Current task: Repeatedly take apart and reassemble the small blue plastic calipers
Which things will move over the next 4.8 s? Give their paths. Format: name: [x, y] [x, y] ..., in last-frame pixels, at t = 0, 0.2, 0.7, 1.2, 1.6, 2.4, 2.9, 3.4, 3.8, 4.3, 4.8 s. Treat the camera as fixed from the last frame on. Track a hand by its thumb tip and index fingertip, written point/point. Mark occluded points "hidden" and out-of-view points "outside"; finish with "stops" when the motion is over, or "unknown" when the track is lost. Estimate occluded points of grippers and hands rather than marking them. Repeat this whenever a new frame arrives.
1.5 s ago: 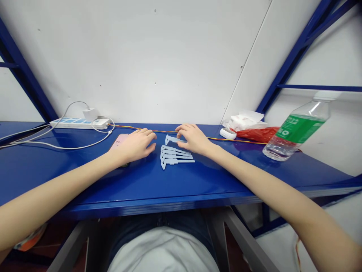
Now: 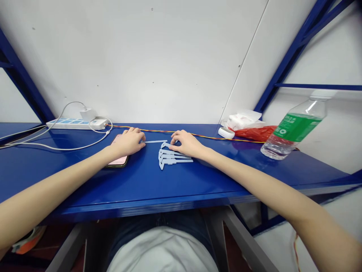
small blue plastic caliper: [169, 146] [170, 144] [165, 141] [151, 137] [157, 144] hidden hidden hidden hidden hidden hidden
small blue plastic caliper: [172, 153] [172, 153] [172, 153] [172, 153] [166, 151] [165, 139] hidden hidden hidden hidden hidden
small blue plastic caliper: [172, 157] [172, 157] [172, 157] [172, 157] [172, 157] [172, 157] [167, 156] [167, 153] [166, 143] [153, 142] hidden
small blue plastic caliper: [172, 162] [172, 162] [172, 162] [172, 162] [172, 162] [172, 162] [172, 162] [172, 162] [172, 162] [172, 162] [168, 150]
left hand: [143, 144]/[143, 141] [147, 140]/[146, 142] [162, 141]/[156, 147] [143, 135]/[140, 141] [147, 140]/[145, 144] [151, 138]/[148, 144] [143, 139]/[139, 144] [157, 149]/[153, 154] [160, 145]/[154, 151] [142, 139]/[136, 144] [161, 149]/[152, 156]
right hand: [169, 147]/[172, 148] [172, 146]/[172, 145] [166, 144]/[166, 142] [178, 143]/[178, 141] [166, 152]/[169, 153] [174, 143]/[174, 142] [168, 152]/[169, 151] [170, 154]/[172, 154] [171, 146]/[171, 145] [171, 154]/[172, 150] [169, 155]/[169, 153]

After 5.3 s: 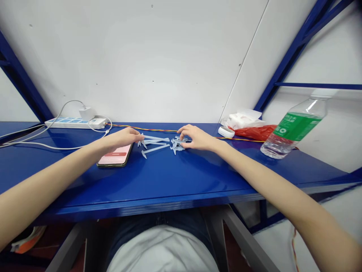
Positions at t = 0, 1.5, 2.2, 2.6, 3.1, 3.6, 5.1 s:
small blue plastic caliper: [155, 149] hidden hidden [162, 142] [170, 146] [167, 143] [169, 139]
left hand: [146, 137]/[138, 144] [146, 141]/[146, 143] [146, 141]/[145, 143] [152, 143]/[148, 143] [159, 148]/[154, 148] [157, 144]/[152, 140] [147, 141]/[149, 139]
right hand: [181, 144]/[181, 142] [180, 145]/[178, 142] [181, 146]/[181, 144] [180, 144]/[180, 142] [173, 149]/[172, 146] [174, 146]/[175, 144] [174, 144]/[176, 142]

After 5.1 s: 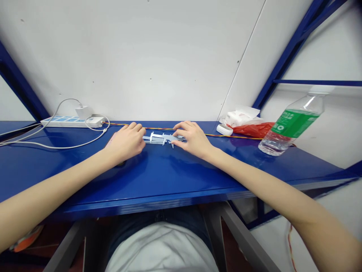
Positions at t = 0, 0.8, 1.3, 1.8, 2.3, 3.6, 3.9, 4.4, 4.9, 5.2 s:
small blue plastic caliper: hidden hidden [154, 138] [167, 140] [164, 142] [163, 140] [164, 141] [165, 151] [168, 152] [168, 152]
small blue plastic caliper: [166, 138] [168, 156] stops
left hand: [143, 140]/[146, 138] [144, 141]/[143, 142] [144, 139]/[141, 139] [147, 141]/[144, 141] [153, 142]/[151, 141] [143, 138]/[147, 137] [152, 144]/[150, 147] [144, 143]/[142, 146] stops
right hand: [171, 142]/[173, 141] [178, 144]/[178, 143] [178, 145]/[180, 145] [175, 143]/[175, 140] [169, 144]/[169, 142] [170, 142]/[171, 142] [170, 144]/[171, 143] [170, 150]/[170, 152] [181, 141]/[181, 139] [185, 140]/[183, 139]

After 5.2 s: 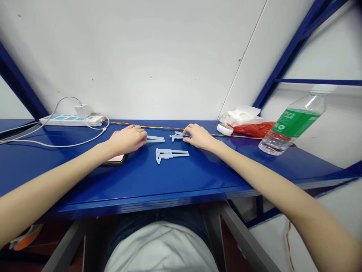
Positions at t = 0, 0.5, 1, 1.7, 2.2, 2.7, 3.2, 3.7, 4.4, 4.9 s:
small blue plastic caliper: hidden [156, 136] [166, 134] [165, 139] [166, 135] [164, 141] [162, 142] [166, 140] [165, 148] [168, 148]
left hand: [143, 141]/[142, 143] [144, 137]/[143, 137] [144, 135]/[144, 137] [151, 139]/[148, 140] [150, 139]/[147, 134] [156, 143]/[156, 141] [148, 144]/[154, 144] [151, 145]/[152, 145] [143, 140]/[145, 135] [141, 137]/[139, 141]
right hand: [185, 139]/[184, 138] [185, 135]/[183, 138] [181, 134]/[180, 137] [172, 142]/[172, 139] [173, 138]/[174, 139] [168, 144]/[170, 143] [167, 144]/[166, 144] [170, 142]/[173, 142] [172, 146]/[170, 149] [183, 138]/[183, 141]

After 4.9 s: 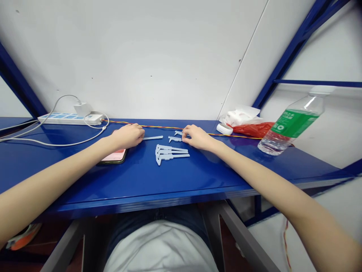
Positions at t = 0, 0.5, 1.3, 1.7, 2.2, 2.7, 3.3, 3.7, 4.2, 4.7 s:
small blue plastic caliper: [160, 136] [166, 134] [167, 138] [167, 134] [166, 140] [165, 139] [170, 140] [167, 143] [168, 146] [168, 146]
left hand: [141, 137]/[139, 140] [145, 136]/[143, 136] [150, 138]/[148, 139] [149, 136]/[146, 133] [157, 141]/[156, 140] [148, 140]/[153, 139] [148, 141]/[148, 138] [141, 141]/[140, 142] [140, 143]/[140, 142] [143, 142]/[142, 144]
right hand: [184, 138]/[183, 141] [182, 133]/[181, 136] [173, 141]/[173, 138] [175, 137]/[177, 137] [171, 141]/[171, 140] [170, 141]/[171, 140] [171, 143]/[175, 143] [172, 142]/[171, 145] [183, 136]/[183, 135] [185, 135]/[186, 137]

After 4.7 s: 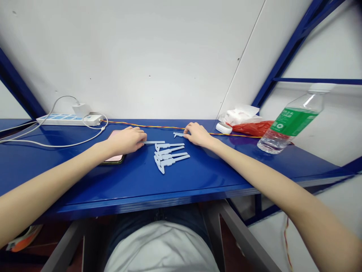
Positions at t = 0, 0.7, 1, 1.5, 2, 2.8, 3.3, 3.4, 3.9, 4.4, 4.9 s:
small blue plastic caliper: [154, 142] [164, 134] [165, 134] [164, 133] [164, 137] [164, 141] [164, 137] [165, 135] [166, 146] [162, 145] [166, 140]
small blue plastic caliper: [170, 162] [170, 162] [170, 162] [170, 162] [170, 162] [170, 162] [170, 162] [170, 162] [170, 162] [165, 160] [165, 151]
left hand: [142, 142]/[141, 144] [142, 135]/[142, 136] [143, 134]/[142, 136] [146, 134]/[144, 135] [154, 137]/[152, 134] [155, 142]/[153, 141] [146, 138]/[149, 135] [146, 137]/[146, 135] [150, 144]/[149, 146] [145, 142]/[144, 144] [145, 143]/[144, 145]
right hand: [184, 135]/[185, 137] [176, 135]/[175, 135] [177, 134]/[175, 134] [174, 134]/[173, 134] [169, 138]/[169, 137] [167, 140]/[167, 140] [171, 137]/[170, 137] [172, 137]/[171, 137] [168, 149]/[170, 146] [163, 165]/[156, 147] [166, 147]/[164, 138]

